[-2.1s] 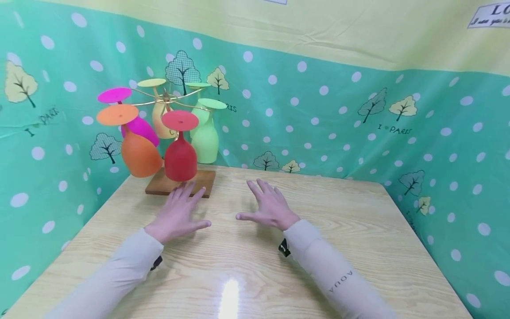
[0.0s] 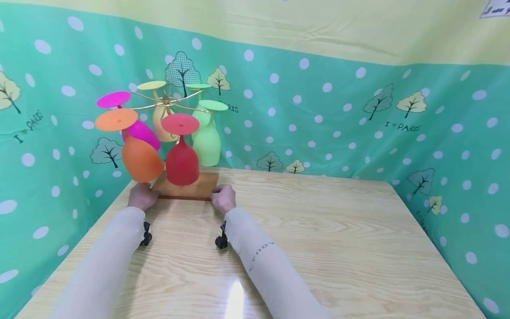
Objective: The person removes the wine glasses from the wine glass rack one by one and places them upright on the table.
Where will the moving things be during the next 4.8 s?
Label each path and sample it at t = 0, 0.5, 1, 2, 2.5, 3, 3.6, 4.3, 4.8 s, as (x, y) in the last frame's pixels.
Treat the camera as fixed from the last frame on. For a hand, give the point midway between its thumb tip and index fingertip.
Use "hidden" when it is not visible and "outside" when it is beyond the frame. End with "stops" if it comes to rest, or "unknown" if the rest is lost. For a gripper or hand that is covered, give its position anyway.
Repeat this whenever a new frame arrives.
gold wine glass rack with wooden base: (176, 157) (177, 157) (181, 157) (187, 158) (192, 158) (199, 159) (207, 160) (217, 161) (224, 162)
red plastic wine glass: (182, 157) (184, 157) (188, 158) (197, 160) (203, 161) (211, 162) (221, 163) (232, 165) (240, 166)
light green plastic wine glass: (208, 140) (210, 140) (214, 141) (222, 143) (227, 143) (235, 144) (244, 146) (255, 149) (263, 150)
left hand: (149, 188) (150, 193) (154, 195) (163, 194) (168, 193) (174, 193) (181, 193) (189, 196) (196, 196)
right hand: (207, 194) (208, 195) (212, 196) (220, 196) (225, 197) (231, 197) (237, 198) (246, 200) (252, 201)

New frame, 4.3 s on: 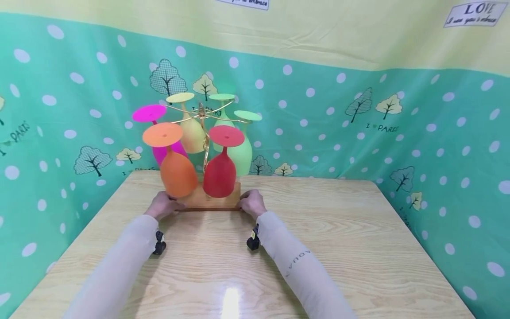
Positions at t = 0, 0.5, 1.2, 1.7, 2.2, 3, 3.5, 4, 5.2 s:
gold wine glass rack with wooden base: (205, 165) (213, 165) (224, 165) (231, 166) (238, 166) (247, 166) (251, 167) (255, 168) (256, 168)
red plastic wine glass: (221, 168) (229, 169) (241, 170) (248, 170) (256, 171) (267, 171) (272, 172) stops
light green plastic wine glass: (243, 152) (251, 153) (263, 154) (270, 154) (279, 156) (289, 157) (294, 158) stops
left hand: (178, 202) (184, 201) (195, 202) (201, 205) (205, 207) (215, 208) (218, 206) (223, 208) (222, 206)
right hand: (236, 204) (242, 204) (251, 205) (256, 205) (263, 205) (271, 206) (274, 206) (278, 206) (311, 168)

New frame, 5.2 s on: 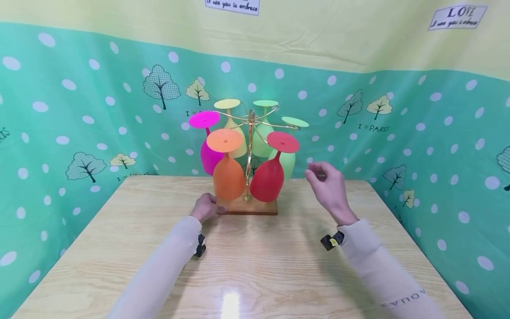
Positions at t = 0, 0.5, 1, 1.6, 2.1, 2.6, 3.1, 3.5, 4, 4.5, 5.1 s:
red plastic wine glass: (269, 174) (269, 174) (268, 173) (271, 177) (272, 175) (273, 171) (281, 171) (293, 181) (290, 206) (283, 221) (271, 227)
left hand: (218, 209) (217, 208) (217, 208) (217, 208) (216, 209) (216, 208) (216, 208) (216, 209) (215, 207) (221, 219) (232, 244)
right hand: (304, 169) (290, 156) (284, 152) (281, 145) (273, 138) (272, 130) (291, 131) (308, 141) (316, 172) (312, 191) (302, 202)

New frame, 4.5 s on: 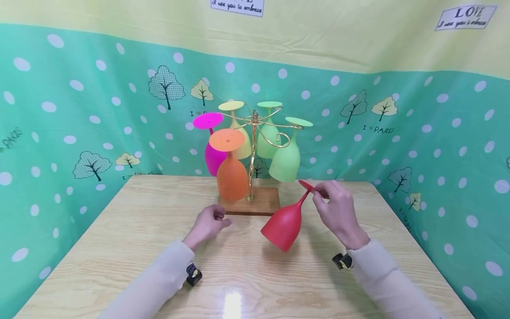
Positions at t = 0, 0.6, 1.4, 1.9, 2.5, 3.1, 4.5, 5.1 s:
red plastic wine glass: (286, 222) (274, 228) (256, 229) (245, 228) (216, 226) (180, 207) (140, 180) (140, 178)
left hand: (224, 219) (235, 244) (238, 244) (227, 245) (195, 241) (162, 215) (128, 177) (128, 174)
right hand: (315, 192) (305, 203) (293, 215) (285, 220) (282, 209) (277, 206) stops

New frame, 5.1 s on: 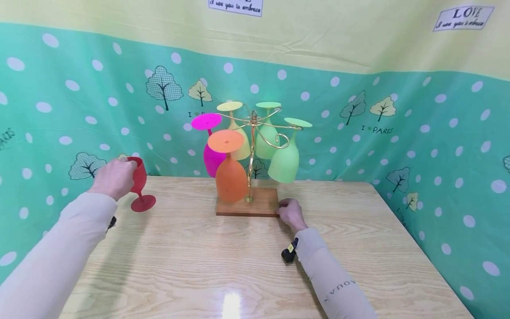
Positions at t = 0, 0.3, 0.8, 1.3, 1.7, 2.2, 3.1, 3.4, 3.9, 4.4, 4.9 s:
left hand: (125, 176) (126, 173) (156, 181) (180, 192) (204, 203) (212, 205) (214, 210) stops
right hand: (275, 208) (275, 208) (275, 208) (275, 209) (275, 209) (275, 209) (292, 190) (318, 146) (307, 125) (306, 126) (308, 130)

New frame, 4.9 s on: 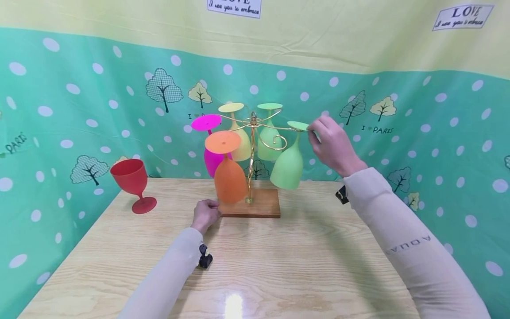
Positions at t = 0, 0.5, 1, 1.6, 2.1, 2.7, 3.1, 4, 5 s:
light green plastic wine glass: (288, 162) (286, 168) (277, 175) (273, 166) (283, 163) (295, 178) (297, 191) (276, 215) (253, 218)
left hand: (215, 211) (215, 210) (215, 211) (215, 211) (215, 211) (215, 211) (215, 211) (233, 226) (237, 225)
right hand: (308, 131) (304, 136) (292, 138) (282, 128) (296, 124) (312, 140) (318, 154) (308, 187) (288, 207)

